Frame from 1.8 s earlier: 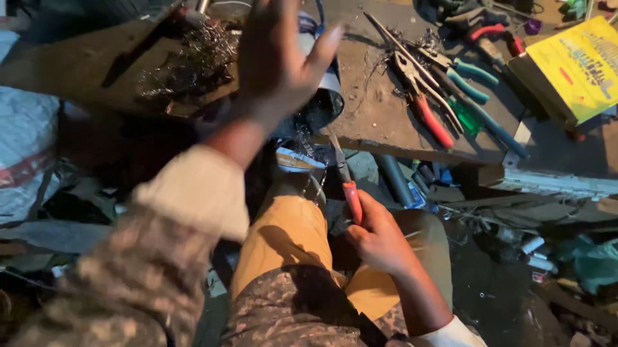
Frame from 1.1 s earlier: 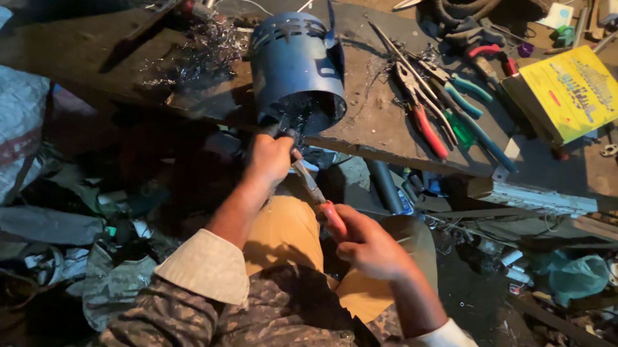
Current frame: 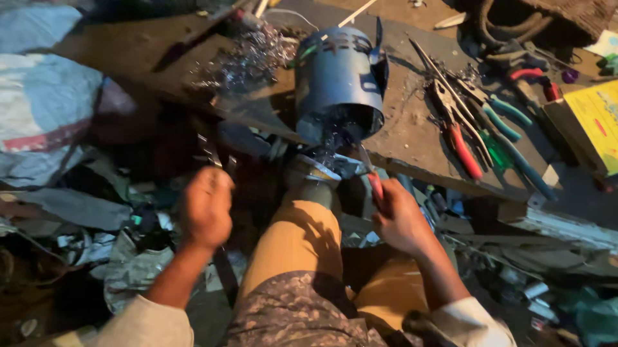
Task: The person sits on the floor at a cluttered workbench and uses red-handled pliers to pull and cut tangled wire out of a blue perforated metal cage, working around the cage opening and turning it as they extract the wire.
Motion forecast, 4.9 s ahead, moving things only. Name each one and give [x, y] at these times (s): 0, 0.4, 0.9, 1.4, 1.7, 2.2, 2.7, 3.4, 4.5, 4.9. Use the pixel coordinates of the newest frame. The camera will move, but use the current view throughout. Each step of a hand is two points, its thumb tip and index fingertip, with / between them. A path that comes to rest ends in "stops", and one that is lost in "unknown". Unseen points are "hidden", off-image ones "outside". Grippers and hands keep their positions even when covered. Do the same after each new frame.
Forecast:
blue perforated metal cage: [340, 85] [340, 85] [344, 88] [384, 80] [403, 82] [399, 78] stops
red-handled pliers: [374, 179] [376, 215] [367, 219] [362, 223] [383, 234] [406, 172] [378, 152] [389, 176] [392, 183] [389, 165]
small tuft of wire strands: [210, 154] [217, 11] hidden hidden hidden hidden hidden hidden hidden hidden
left hand: [224, 170]/[229, 187] [226, 29]/[215, 25] [320, 116]/[337, 32] [375, 99]/[402, 35] [409, 101]/[427, 41] [411, 101]/[420, 46] [412, 103]/[422, 47] stops
right hand: [377, 217]/[373, 195] [380, 256]/[376, 230] [371, 263]/[360, 234] [363, 269]/[352, 238] [388, 277]/[369, 237] [431, 200]/[392, 166] [376, 189]/[372, 164] [402, 209]/[375, 170] [401, 217]/[378, 180] [412, 190]/[379, 152]

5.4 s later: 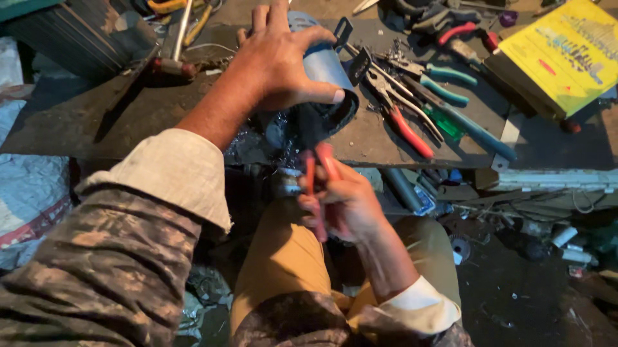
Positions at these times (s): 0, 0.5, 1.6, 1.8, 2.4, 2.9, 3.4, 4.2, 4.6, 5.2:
blue perforated metal cage: [317, 75] [315, 75] [318, 76] [319, 75] [311, 76] [279, 93] [278, 93] [290, 103] [285, 102] [287, 98]
red-handled pliers: [317, 166] [330, 182] [311, 135] [311, 144] [309, 150] [325, 189] [302, 157] [306, 163] [307, 166] [306, 192]
left hand: [336, 100]/[332, 39] [332, 104]/[327, 42] [334, 101]/[330, 40] [334, 102]/[331, 42] [319, 100]/[322, 42] [277, 123]/[281, 56] [274, 81]/[278, 47] [321, 117]/[296, 62] [320, 108]/[301, 48] [320, 105]/[301, 45]
right hand: [322, 194]/[313, 169] [352, 214]/[321, 177] [317, 174]/[312, 138] [317, 181]/[313, 137] [318, 187]/[318, 143] [344, 218]/[316, 186] [299, 160]/[293, 153] [309, 194]/[309, 157] [302, 187]/[308, 164] [314, 233]/[303, 197]

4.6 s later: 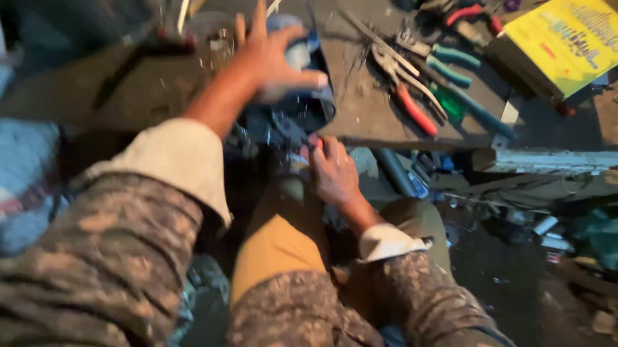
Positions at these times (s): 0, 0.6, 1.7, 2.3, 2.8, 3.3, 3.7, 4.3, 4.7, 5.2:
blue perforated metal cage: [292, 77] [295, 73] [294, 73] [326, 65] [324, 58] [323, 72] [323, 73] [327, 61] [320, 58] [320, 64]
red-handled pliers: [309, 145] [308, 169] [322, 139] [333, 132] [338, 145] [364, 176] [350, 149] [343, 132] [321, 134] [333, 159]
left hand: [328, 83]/[309, 23] [328, 80]/[310, 19] [328, 107]/[311, 30] [362, 49]/[331, 39] [359, 35]/[337, 13] [371, 71]/[344, 34] [372, 84]/[346, 51] [370, 43]/[340, 20] [370, 21]/[345, 0] [363, 36]/[346, 8]
right hand: [303, 166]/[311, 143] [316, 210]/[305, 175] [312, 158]/[313, 139] [331, 174]/[335, 133] [337, 168]/[341, 156] [396, 204]/[354, 171] [363, 159]/[341, 138] [340, 169]/[343, 143] [325, 169]/[328, 146] [341, 201]/[339, 145]

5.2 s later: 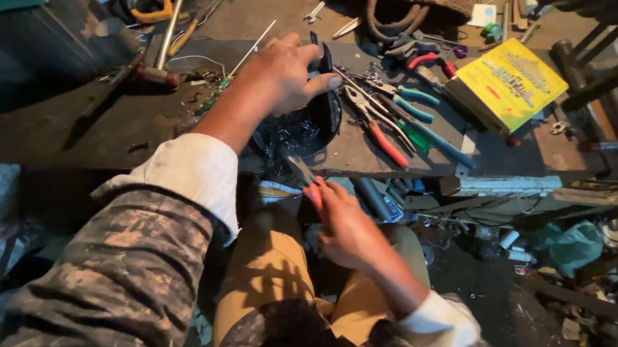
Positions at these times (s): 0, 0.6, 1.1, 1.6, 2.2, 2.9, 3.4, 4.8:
blue perforated metal cage: [297, 104] [301, 111] [301, 119] [301, 116] [303, 110] [301, 120] [296, 115] [297, 112]
red-handled pliers: [313, 191] [333, 190] [285, 197] [350, 212] [322, 180] [322, 201] [338, 240] [312, 187]
left hand: [336, 81]/[319, 56] [340, 110]/[318, 82] [343, 103]/[321, 74] [344, 110]/[321, 80] [348, 112]/[324, 81] [340, 109]/[322, 83] [329, 98]/[314, 74] [325, 101]/[314, 79]
right hand: [322, 231]/[318, 178] [360, 198]/[324, 182] [291, 236]/[284, 214] [365, 241]/[338, 216] [322, 211]/[318, 188] [323, 241]/[314, 211] [357, 271]/[326, 233] [335, 201]/[304, 178]

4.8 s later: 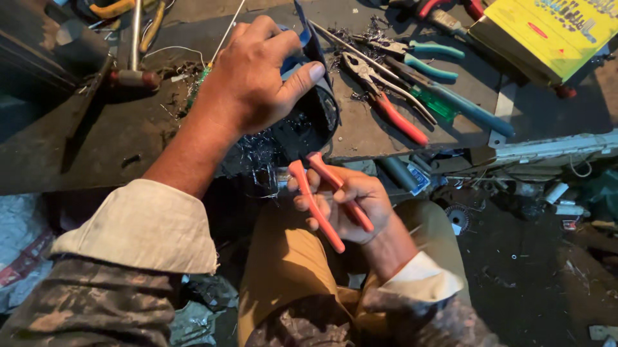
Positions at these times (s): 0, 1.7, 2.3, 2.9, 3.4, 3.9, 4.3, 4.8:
blue perforated metal cage: [288, 92] [280, 90] [273, 94] [270, 97] [270, 97] [296, 93] [268, 101] [264, 95]
red-handled pliers: [314, 181] [368, 240] [374, 229] [373, 226] [369, 228] [375, 228] stops
tangled bundle of scrap wire: [188, 89] hidden hidden [185, 89] [131, 84] [134, 103] stops
green-handled screwdriver: [212, 60] [212, 60] [212, 60] [205, 55] [161, 67] [173, 85] stops
left hand: [316, 76]/[300, 49] [300, 62]/[284, 40] [255, 86]/[231, 49] [215, 133]/[220, 97] [164, 137]/[156, 99] [351, 40]/[307, 14] [274, 68]/[270, 62] [303, 84]/[280, 93]
right hand: [343, 195]/[304, 171] [381, 259]/[358, 228] [374, 230]/[366, 210] [380, 232]/[364, 208] [375, 233]/[365, 216] [382, 233]/[365, 210] stops

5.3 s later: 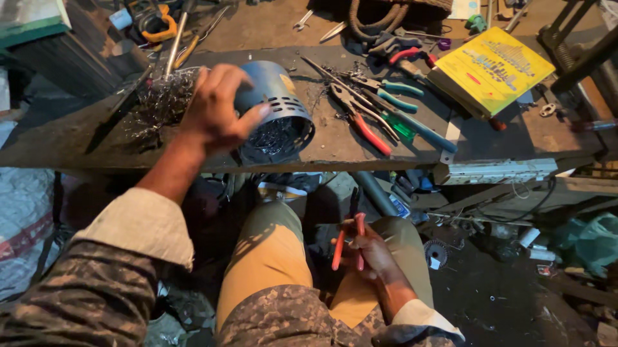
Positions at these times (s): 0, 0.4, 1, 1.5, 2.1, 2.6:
red-handled pliers: [350, 233] [330, 223] [294, 177] [290, 174] [276, 158] [289, 171]
left hand: [262, 109]/[247, 86] [298, 112]/[280, 74] [299, 113]/[280, 75] [301, 117]/[280, 77] [299, 117]/[279, 80] [295, 110]/[277, 79]
right hand: [352, 244]/[344, 219] [340, 260]/[326, 226] [313, 194]/[280, 168] [295, 185]/[281, 169] [277, 184]/[280, 171] [297, 187]/[278, 166]

